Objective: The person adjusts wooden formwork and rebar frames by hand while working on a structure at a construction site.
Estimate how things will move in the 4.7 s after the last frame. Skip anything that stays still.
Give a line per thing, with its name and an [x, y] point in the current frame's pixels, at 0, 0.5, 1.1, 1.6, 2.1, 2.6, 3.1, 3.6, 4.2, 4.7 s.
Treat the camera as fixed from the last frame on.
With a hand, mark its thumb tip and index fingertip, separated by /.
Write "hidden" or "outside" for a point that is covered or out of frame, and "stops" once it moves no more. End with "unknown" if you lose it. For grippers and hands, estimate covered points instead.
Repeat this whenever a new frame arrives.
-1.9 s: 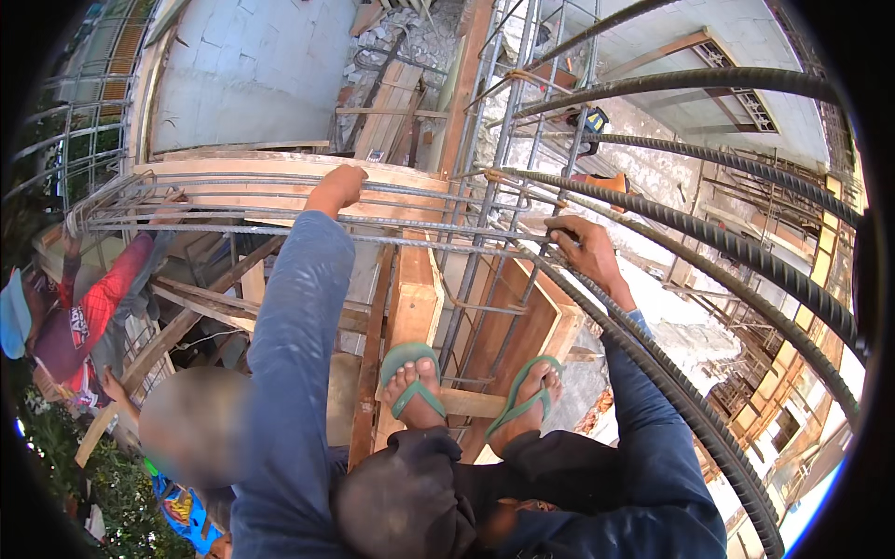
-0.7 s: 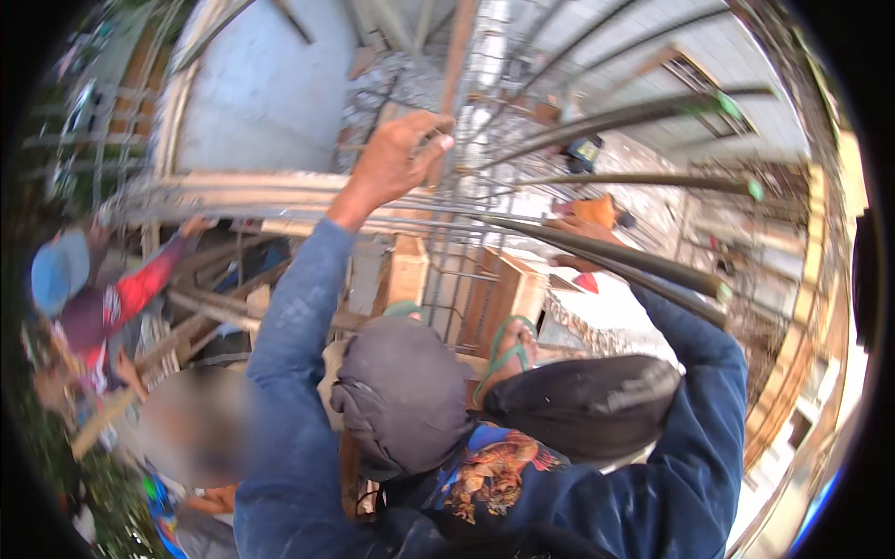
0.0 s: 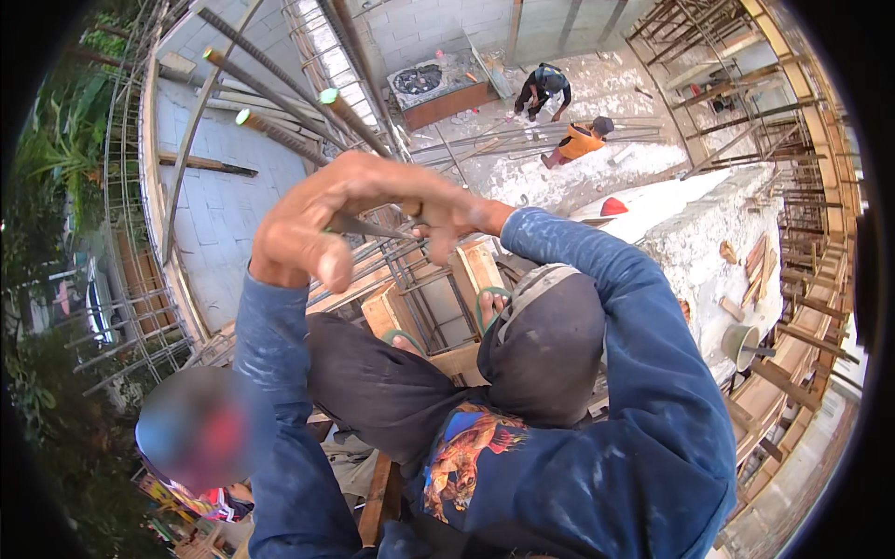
bundle of long grey steel rebar rods with stirrups: [329, 291] [329, 291] [329, 291] [288, 319] [291, 313] [310, 315] [321, 333] [311, 331] [313, 328] [319, 327]
left hand: [302, 275]/[456, 175] [382, 166]/[429, 201] [317, 332]/[302, 271] [267, 326]/[269, 330] [278, 289]/[264, 287] [298, 291]/[295, 299] [299, 294]/[298, 303] stops
right hand: [417, 236]/[428, 222] [493, 171]/[489, 167] [387, 210]/[411, 170] [506, 179]/[498, 141] [313, 266]/[326, 268] [329, 238]/[342, 238] [357, 275]/[356, 268] [347, 268]/[347, 261] [334, 265]/[345, 263] [338, 266]/[353, 263]

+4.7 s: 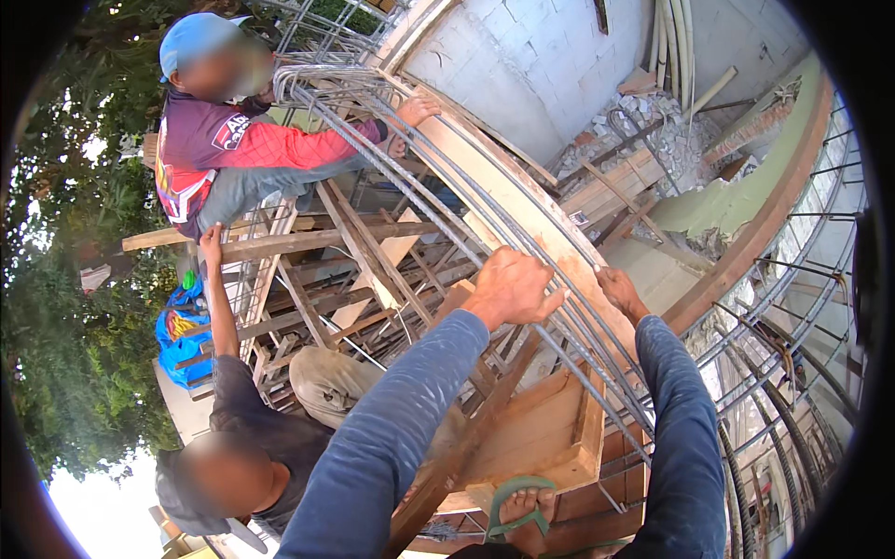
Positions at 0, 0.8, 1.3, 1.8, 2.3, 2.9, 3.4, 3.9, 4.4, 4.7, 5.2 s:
bundle of long grey steel rebar rods with stirrups: [489, 238] [489, 239] [507, 277] [510, 266] [511, 263] [506, 262] [503, 262] [506, 266] [501, 262] [510, 257] [514, 260]
right hand: [596, 268]/[602, 284] [583, 248]/[595, 266] [559, 253]/[566, 262] [569, 242]/[573, 257] [576, 248]/[583, 256] [571, 251]/[572, 272] [573, 259]/[580, 257] [572, 255]/[579, 263] [572, 255]/[581, 260] [572, 251]/[578, 259] [579, 254]/[587, 264]

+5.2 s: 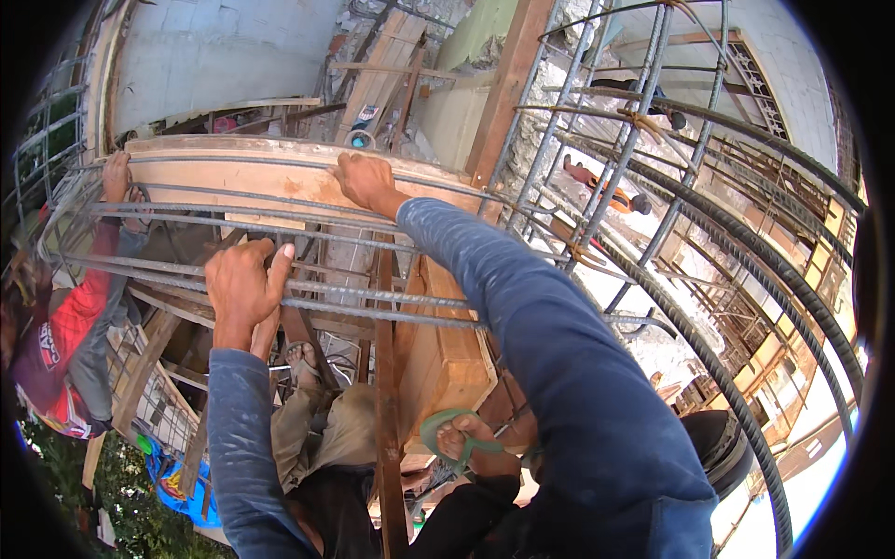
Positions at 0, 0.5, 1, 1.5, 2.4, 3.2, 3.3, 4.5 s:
bundle of long grey steel rebar rods with stirrups: [259, 240] [252, 246] [246, 239] [240, 213] [264, 238] [224, 243] [225, 239] [254, 241]
left hand: [287, 246]/[263, 265] [286, 246]/[262, 266] [304, 246]/[280, 241] [305, 225]/[278, 223] [287, 243]/[264, 262] [303, 245]/[280, 250] [303, 245]/[283, 249] [286, 245]/[262, 268]

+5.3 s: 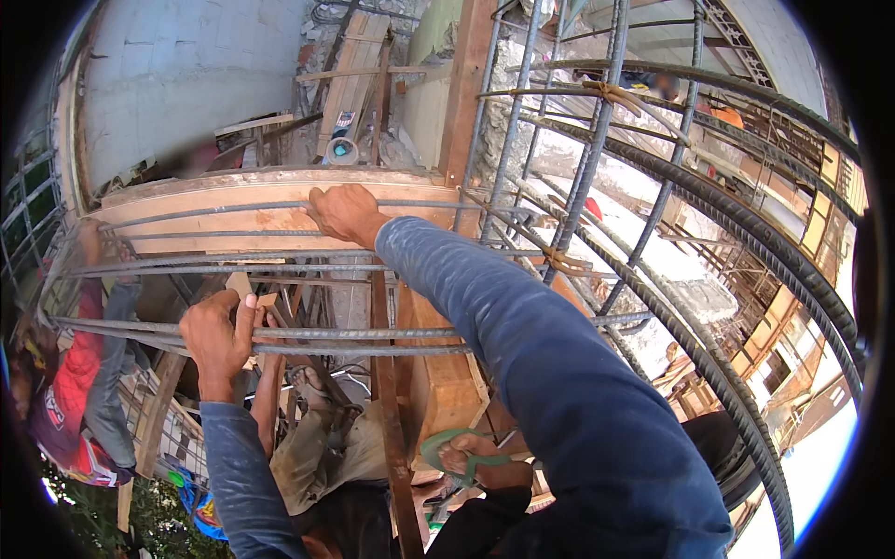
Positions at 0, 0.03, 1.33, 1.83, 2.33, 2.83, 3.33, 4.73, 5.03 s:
bundle of long grey steel rebar rods with stirrups: [235, 288] [234, 287] [209, 289] [213, 290] [214, 290] [217, 289] [214, 290] [211, 294] [219, 290]
left hand: [249, 295]/[233, 315] [248, 294]/[232, 314] [268, 295]/[253, 301] [272, 289]/[257, 293] [273, 291]/[256, 302] [272, 291]/[255, 302] [273, 292]/[257, 301] [268, 291]/[251, 299] [273, 294]/[257, 305]
right hand: [309, 212]/[328, 204] [307, 210]/[327, 202] [349, 204]/[374, 200] [315, 208]/[337, 208] [306, 218]/[311, 210] [329, 212]/[336, 203] [288, 217]/[290, 206] [274, 214]/[281, 206] [299, 205]/[293, 195]

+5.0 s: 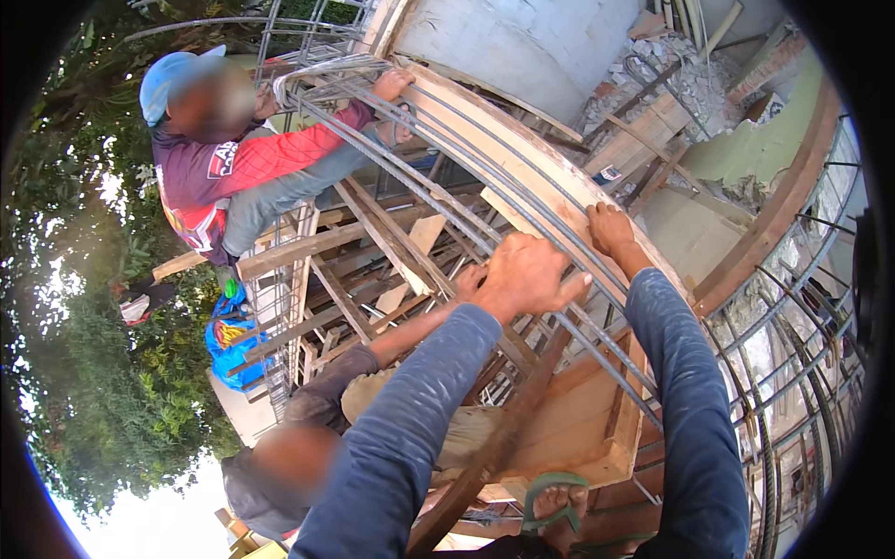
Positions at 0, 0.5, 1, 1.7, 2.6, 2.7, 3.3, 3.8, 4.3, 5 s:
bundle of long grey steel rebar rods with stirrups: [501, 226] [538, 244] [528, 238] [525, 235] [533, 214] [530, 219] [509, 211] [511, 233] [534, 252] [531, 247]
left hand: [582, 281]/[551, 274] [575, 267]/[546, 259] [562, 265]/[531, 260] [573, 267]/[538, 265] [586, 255]/[557, 247] [572, 254]/[541, 244] [548, 227]/[535, 211] [515, 225]/[442, 225] [596, 283]/[603, 280] [586, 277]/[589, 273]
right hand: [596, 225]/[596, 213] [629, 265]/[627, 262] [638, 263]/[639, 258] [637, 262]/[639, 254] [688, 276]/[691, 278] [676, 265]/[682, 262] [642, 468]/[657, 458] outside outside [635, 543]/[648, 539]

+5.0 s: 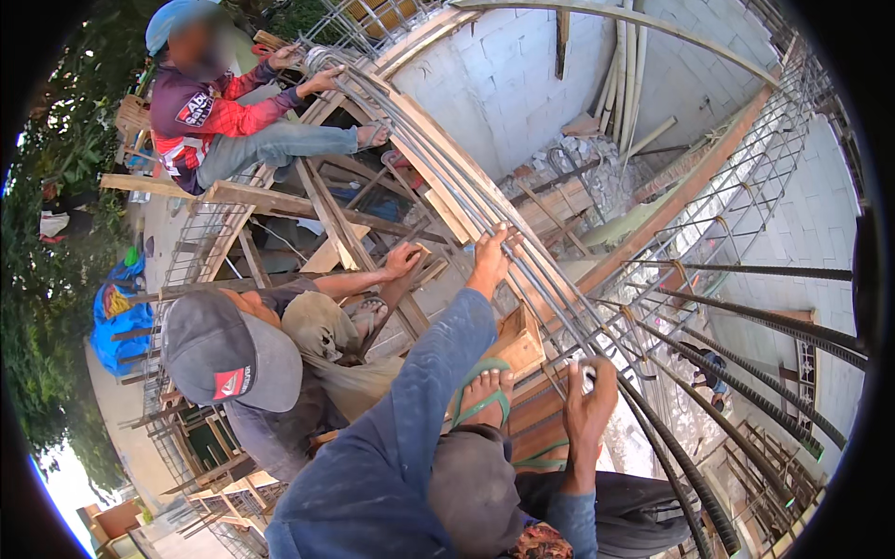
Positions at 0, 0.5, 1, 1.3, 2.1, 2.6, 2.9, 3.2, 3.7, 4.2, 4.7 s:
bundle of long grey steel rebar rods with stirrups: [473, 203] [500, 218] [484, 212] [466, 209] [493, 224] [505, 223] [512, 231] [507, 228] [504, 223] [494, 215] [509, 229]
left hand: [505, 225]/[506, 225] [504, 215]/[505, 213] [497, 233]/[504, 234] [485, 233]/[498, 237] [453, 228]/[473, 237] [507, 238]/[521, 235] [499, 233]/[516, 233] [498, 221]/[517, 227] [516, 224]/[520, 226] [517, 230]/[520, 228] [519, 232]/[518, 228]
right hand: [579, 367]/[587, 364] [555, 272]/[568, 268] [552, 273]/[566, 285] [551, 274]/[564, 284] [535, 277]/[548, 285] [560, 292]/[564, 288] [541, 293]/[572, 282] [537, 303]/[565, 285] [549, 302]/[571, 289] [553, 277]/[556, 283] [550, 276]/[558, 276]

